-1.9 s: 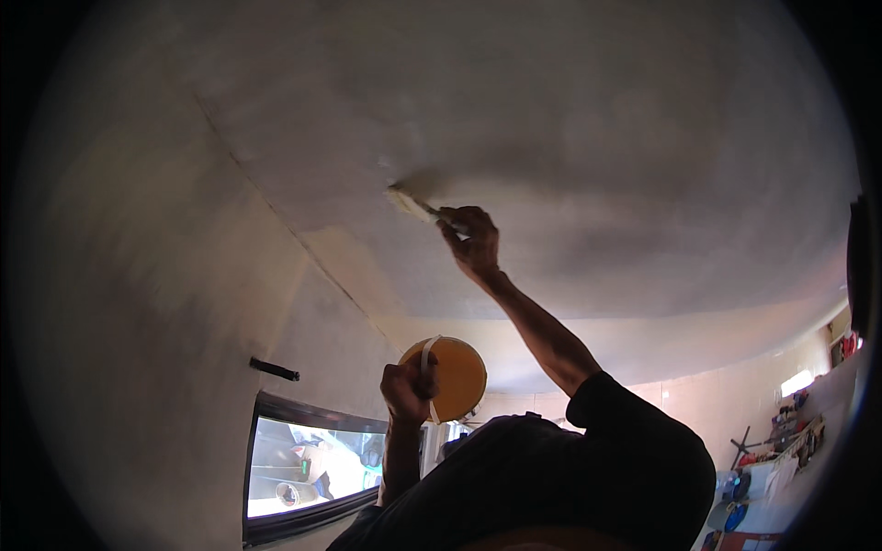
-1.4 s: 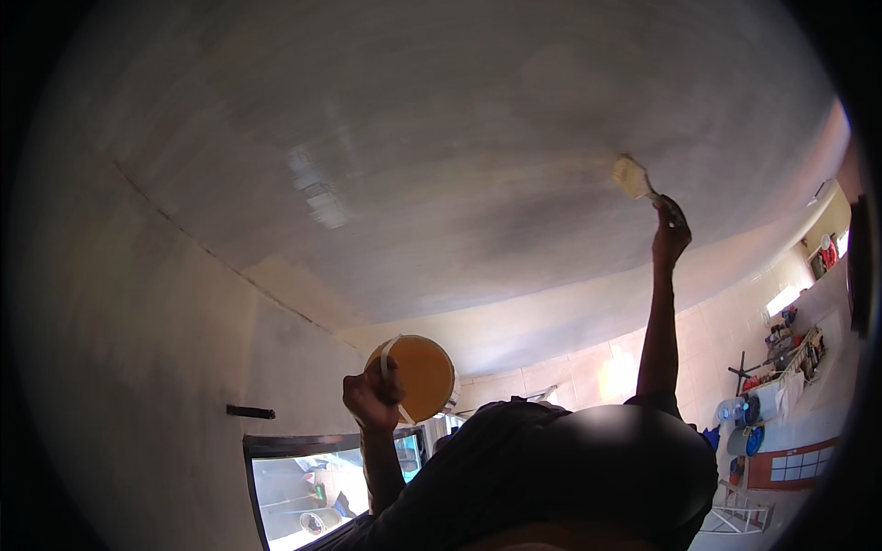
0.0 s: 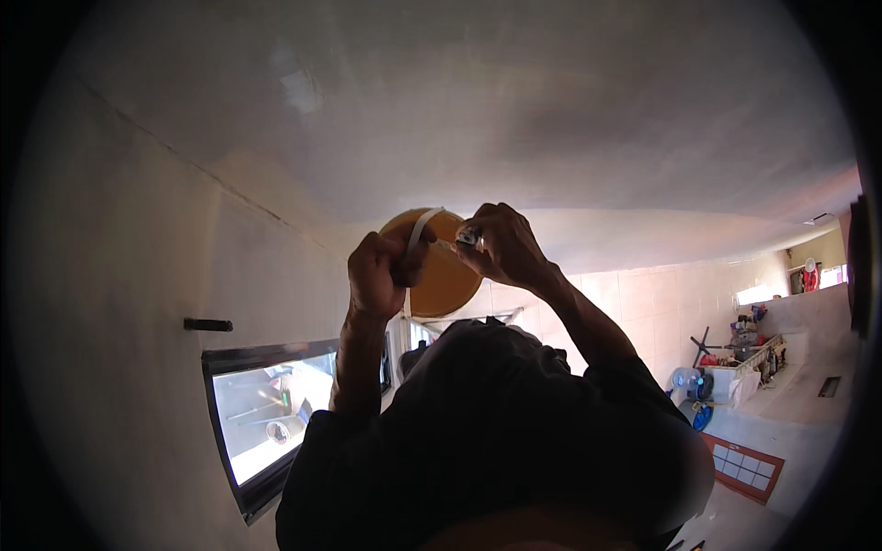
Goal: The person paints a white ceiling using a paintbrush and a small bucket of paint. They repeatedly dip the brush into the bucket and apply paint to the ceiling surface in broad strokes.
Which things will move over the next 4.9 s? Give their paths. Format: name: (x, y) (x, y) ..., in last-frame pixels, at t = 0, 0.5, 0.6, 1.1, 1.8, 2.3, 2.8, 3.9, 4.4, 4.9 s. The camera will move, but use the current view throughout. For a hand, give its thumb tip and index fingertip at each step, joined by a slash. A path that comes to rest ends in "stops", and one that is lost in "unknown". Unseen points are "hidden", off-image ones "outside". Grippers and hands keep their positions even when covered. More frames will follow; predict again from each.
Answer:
small paint bucket with white handle: (433, 263) (435, 262) (436, 262) (440, 263) (443, 257) stops
wide paintbrush: (455, 244) (443, 253) (444, 254) (454, 250) (454, 258) (464, 239) (459, 242) (457, 243) (460, 254) (458, 263)
left hand: (390, 237)/(429, 235) (396, 237)/(439, 234) (399, 238)/(440, 235) (401, 236)/(443, 233) (403, 233)/(440, 228) (402, 222)/(453, 223) (402, 228)/(450, 229) (403, 233)/(448, 236) (401, 223)/(445, 226) (399, 224)/(444, 228)
right hand: (462, 247)/(469, 240) (447, 260)/(457, 259) (448, 261)/(457, 260) (462, 260)/(460, 244) (451, 271)/(450, 256) (462, 251)/(464, 236) (461, 255)/(461, 234) (466, 259)/(464, 245) (462, 260)/(463, 243) (456, 274)/(456, 258)

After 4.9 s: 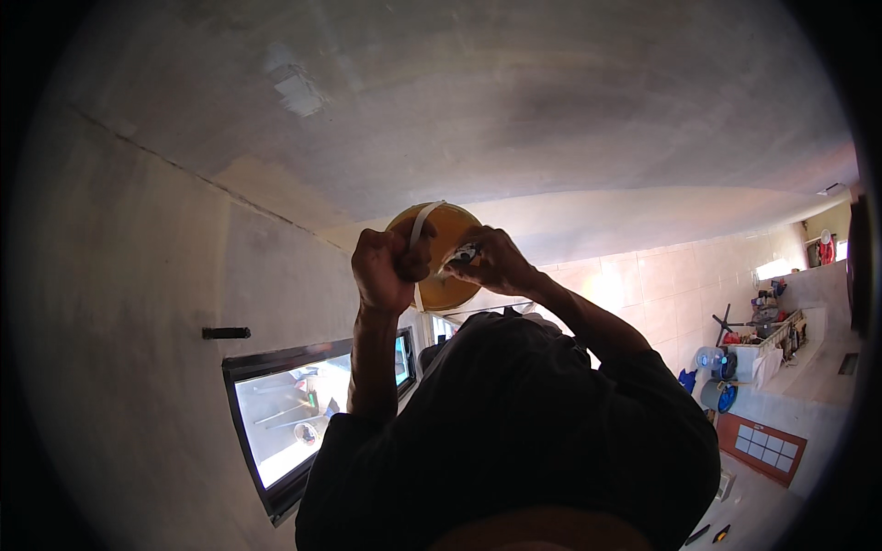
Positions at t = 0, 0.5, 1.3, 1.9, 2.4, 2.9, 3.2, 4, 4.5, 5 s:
small paint bucket with white handle: (434, 258) (434, 258) (436, 255) (436, 255) (420, 255) (395, 277) (409, 269) (409, 289) (405, 272) (406, 284)
wide paintbrush: (453, 262) (453, 235) (455, 234) (450, 228) (500, 164) (423, 90) (642, 99) (388, 103) (669, 131) (344, 142)
left hand: (383, 229)/(431, 229) (381, 234)/(428, 233) (379, 227)/(425, 228) (378, 229)/(425, 227) (342, 245)/(389, 228) (321, 261)/(362, 245) (326, 264)/(369, 246) (328, 279)/(370, 261) (323, 269)/(365, 253) (332, 275)/(373, 253)
right hand: (452, 273)/(451, 257) (461, 246)/(459, 231) (457, 243)/(458, 229) (456, 241)/(458, 224) (544, 178)/(542, 162) (449, 106)/(451, 91) (663, 123)/(664, 116) (409, 120)/(411, 106) (679, 156)/(681, 150) (370, 154)/(369, 139)

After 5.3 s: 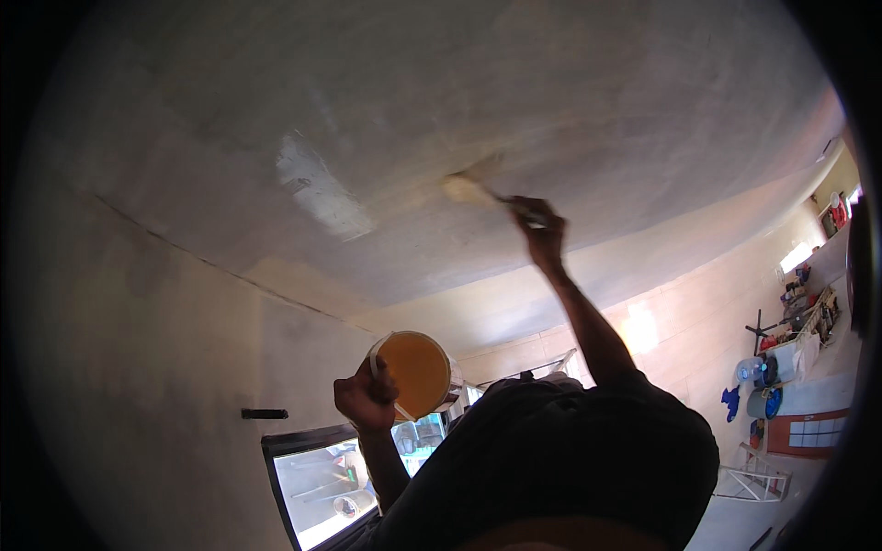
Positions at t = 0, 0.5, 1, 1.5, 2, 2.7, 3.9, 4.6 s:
wide paintbrush: (485, 194) (561, 201) (400, 214) (648, 175) (398, 231) (659, 175) (688, 182) (357, 237)
right hand: (511, 213)/(515, 200) (583, 226)/(584, 214) (424, 226)/(424, 212) (653, 194)/(659, 188) (418, 257)/(416, 241) (669, 206)/(675, 197) (693, 204)/(698, 199) (380, 253)/(378, 238)

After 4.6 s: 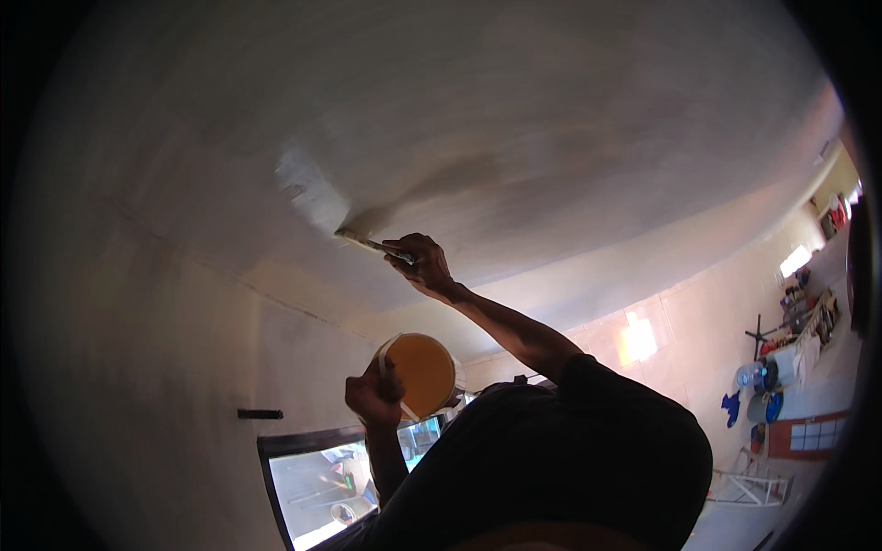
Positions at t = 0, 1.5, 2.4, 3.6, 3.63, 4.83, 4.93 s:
small paint bucket with white handle: (419, 376) (417, 364) (501, 353) (556, 336) (555, 336) (493, 322) (491, 325)
wide paintbrush: (369, 244) (477, 319) (489, 276) (608, 261) (606, 258) (529, 278) (523, 285)
left hand: (357, 372)/(386, 356) (406, 354)/(416, 353) (511, 329)/(512, 334) (316, 436)/(321, 424) (305, 439)/(310, 423) (225, 427)/(224, 421) (226, 426)/(223, 424)
right hand: (392, 260)/(390, 245) (498, 354)/(498, 355) (504, 320)/(504, 319) (599, 300)/(605, 311) (598, 301)/(605, 311) (521, 311)/(529, 314) (516, 317)/(524, 318)

